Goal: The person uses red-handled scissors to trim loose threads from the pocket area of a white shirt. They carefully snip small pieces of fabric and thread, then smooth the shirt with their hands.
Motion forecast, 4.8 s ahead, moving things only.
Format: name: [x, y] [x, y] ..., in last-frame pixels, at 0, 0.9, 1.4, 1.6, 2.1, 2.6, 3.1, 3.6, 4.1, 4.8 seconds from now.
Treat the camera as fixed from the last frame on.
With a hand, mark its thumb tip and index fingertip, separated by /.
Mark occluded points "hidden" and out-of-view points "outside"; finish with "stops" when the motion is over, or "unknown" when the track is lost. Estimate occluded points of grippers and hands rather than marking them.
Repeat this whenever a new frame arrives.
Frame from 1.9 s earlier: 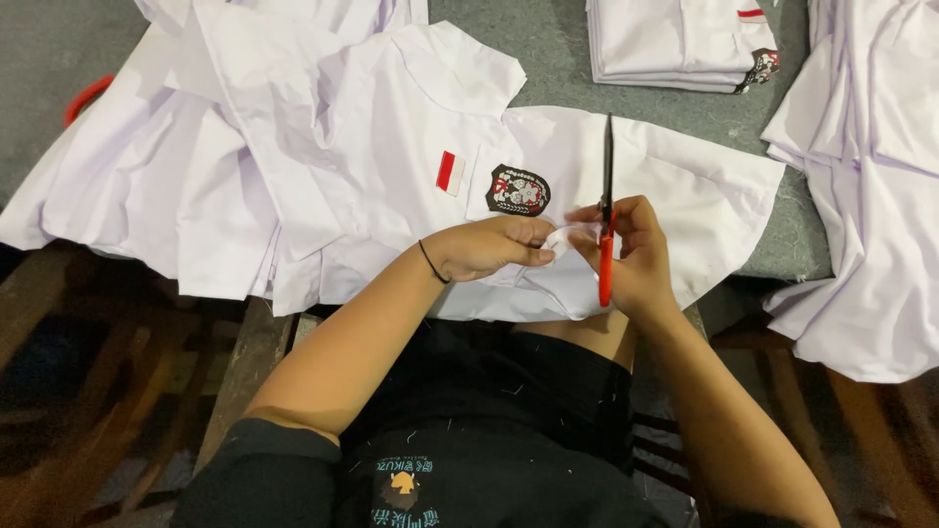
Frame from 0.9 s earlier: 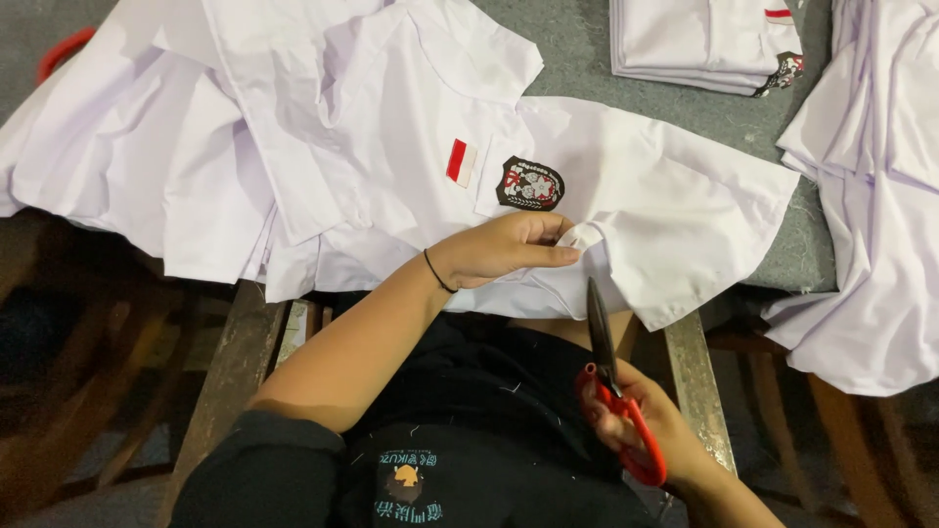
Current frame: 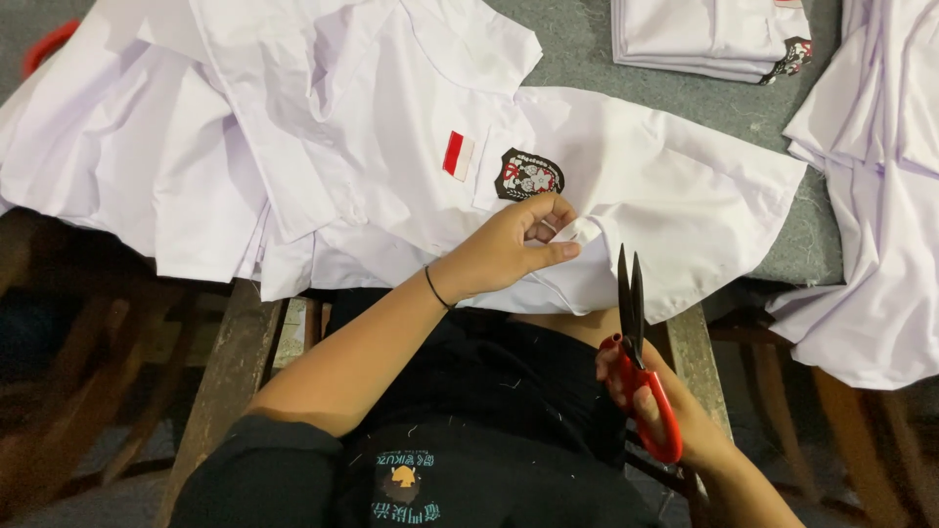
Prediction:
red-handled scissors: [634, 352] [622, 350] [622, 351] [622, 352] [620, 354] [620, 355] [620, 355] [619, 352] [615, 347] [609, 349]
left hand: [579, 251]/[572, 233] [581, 244]/[588, 231] [581, 245]/[588, 232] [583, 244]/[590, 231] [582, 239]/[591, 214] [583, 241]/[590, 212] [583, 239]/[591, 212] [584, 240]/[589, 214] [585, 240]/[596, 229] [584, 234]/[590, 236]
right hand: [637, 391]/[601, 360] [642, 371]/[596, 384] [648, 370]/[597, 395] [650, 371]/[595, 392] [649, 366]/[599, 402] [662, 362]/[600, 409] [669, 370]/[605, 423] [667, 368]/[598, 410] [642, 360]/[583, 390] [621, 368]/[584, 388]

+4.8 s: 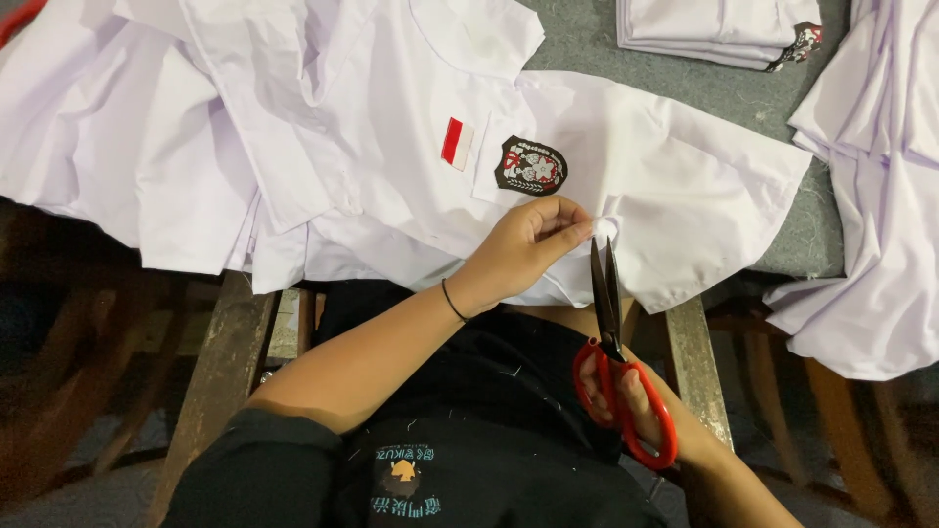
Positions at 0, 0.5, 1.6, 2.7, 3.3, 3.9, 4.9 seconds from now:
red-handled scissors: [612, 346] [611, 347] [614, 343] [645, 331] [641, 328] [606, 338] [602, 331]
left hand: [588, 229]/[594, 230] [587, 228]/[592, 232] [578, 240]/[571, 215] [574, 253]/[582, 234] [567, 229]/[571, 236] [549, 223]/[553, 220] [551, 234]/[554, 231]
right hand: [625, 367]/[585, 385] [614, 369]/[586, 379] [667, 351]/[610, 404] [696, 380]/[610, 365] [649, 376]/[610, 351] [647, 361]/[576, 374] [646, 352]/[588, 378]

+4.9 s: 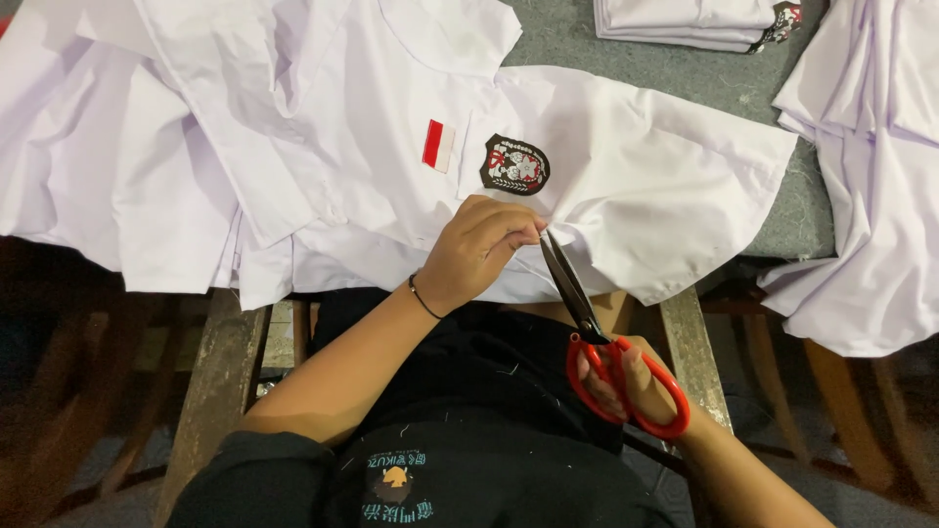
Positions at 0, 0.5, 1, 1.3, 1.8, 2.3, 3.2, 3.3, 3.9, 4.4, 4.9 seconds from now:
red-handled scissors: [591, 331] [591, 332] [635, 312] [670, 295] [686, 290] [655, 256] [728, 216] [727, 219] [713, 229] [709, 227] [695, 230]
left hand: [535, 236]/[537, 234] [533, 235]/[532, 241] [519, 222]/[524, 227] [506, 175]/[509, 188] [578, 266]/[599, 242] [621, 238]/[612, 230] [671, 250]/[667, 246] [659, 252]/[662, 253] [648, 245]/[650, 249] [639, 244]/[641, 244] [628, 249]/[629, 252]
right hand: [635, 351]/[581, 379] [634, 348]/[588, 385] [685, 358]/[605, 349] [657, 339]/[629, 319] [620, 322]/[657, 305] [600, 282]/[647, 265] [677, 240]/[705, 235] [676, 240]/[702, 236] [664, 242]/[691, 237] [662, 240]/[689, 237] [659, 238]/[680, 235]

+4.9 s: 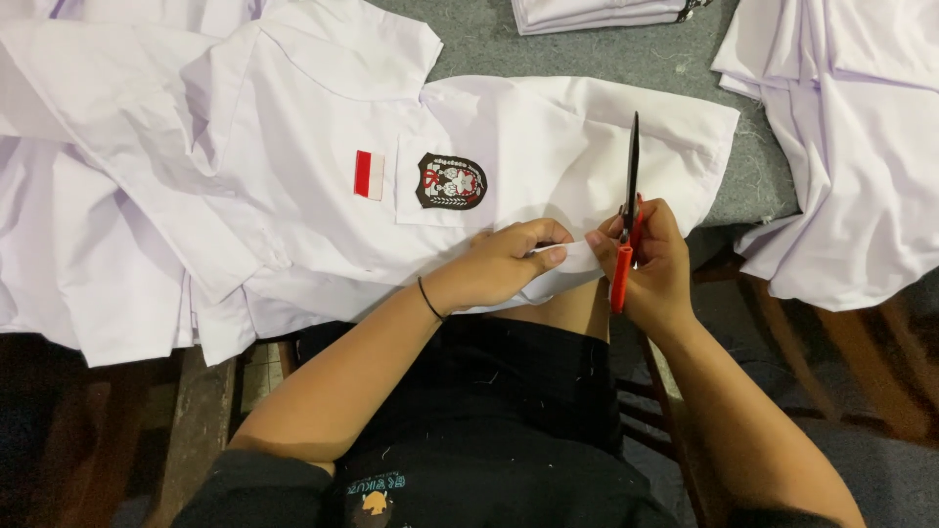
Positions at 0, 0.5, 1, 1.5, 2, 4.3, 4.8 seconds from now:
red-handled scissors: [628, 220] [615, 223] [721, 217] [635, 364] [629, 358] stops
left hand: [564, 250]/[571, 251] [559, 254]/[576, 248] [562, 238]/[575, 239] [570, 233]/[580, 231] [564, 233]/[572, 231] [551, 237]/[558, 241] [553, 240]/[557, 243]
right hand: [594, 234]/[616, 227] [585, 236]/[606, 230] [692, 255]/[672, 243] [654, 410]/[602, 394] [674, 389]/[617, 413] [677, 356]/[609, 384] [677, 386]/[604, 407]

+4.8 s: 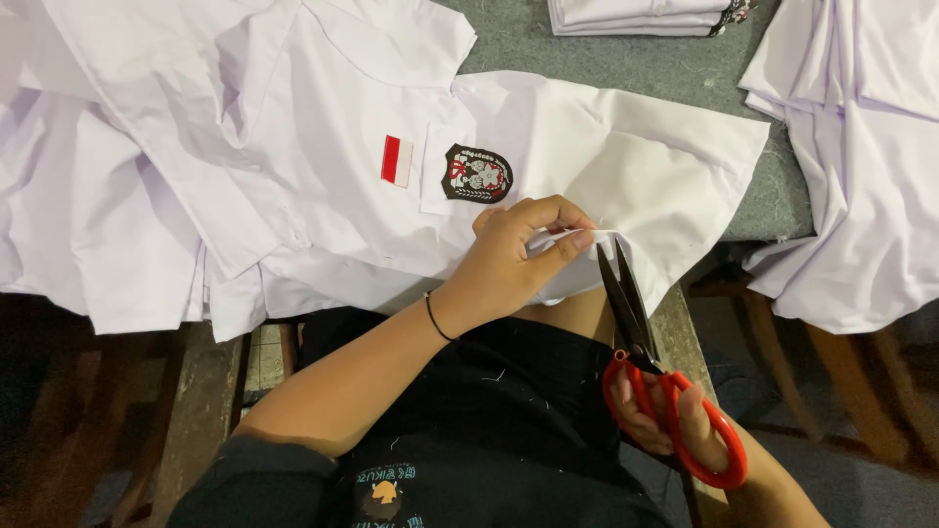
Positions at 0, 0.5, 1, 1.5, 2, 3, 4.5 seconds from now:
red-handled scissors: [641, 356] [637, 353] [632, 350] [628, 350] [628, 346] [680, 327] [689, 308]
left hand: [589, 237]/[590, 241] [582, 237]/[586, 239] [580, 235]/[585, 238] [576, 235]/[583, 241] [578, 241]/[581, 248] [570, 246]/[595, 252] [550, 309]/[566, 294]
right hand: [696, 391]/[615, 408] [679, 388]/[626, 413] [660, 390]/[627, 408] [651, 390]/[616, 398] [690, 385]/[604, 402] [719, 367]/[640, 379] [669, 347]/[650, 338]

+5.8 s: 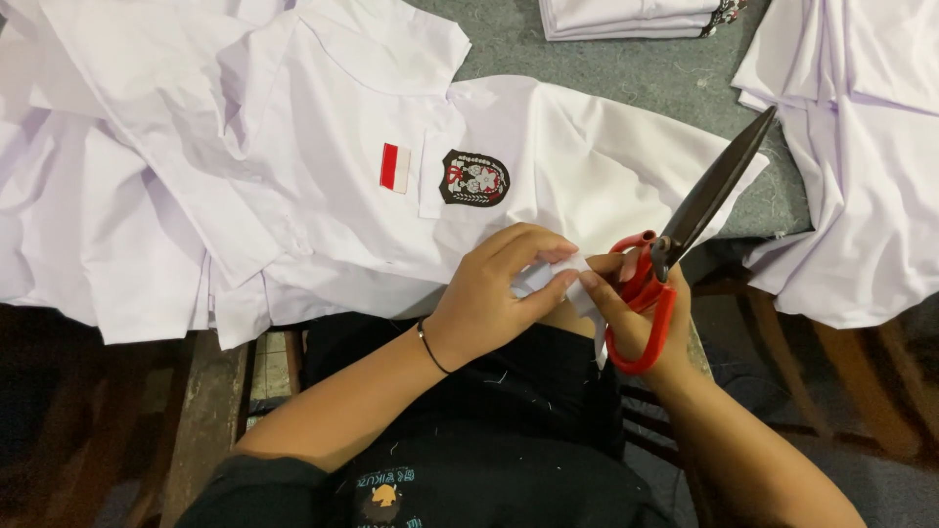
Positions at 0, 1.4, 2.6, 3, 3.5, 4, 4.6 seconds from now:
red-handled scissors: [663, 251] [672, 218] [676, 222] [672, 227] [661, 246] [645, 313] [633, 310]
left hand: [573, 275]/[573, 250] [583, 293]/[588, 250] [566, 274]/[566, 248] [553, 266]/[559, 273] [543, 239]/[546, 244] [534, 229]/[551, 250] [526, 235]/[547, 254]
right hand: [583, 283]/[615, 278] [606, 270]/[636, 266] [602, 269]/[629, 266] [599, 277]/[623, 273] [622, 330]/[632, 266] [615, 415]/[668, 341] [601, 398]/[649, 324]

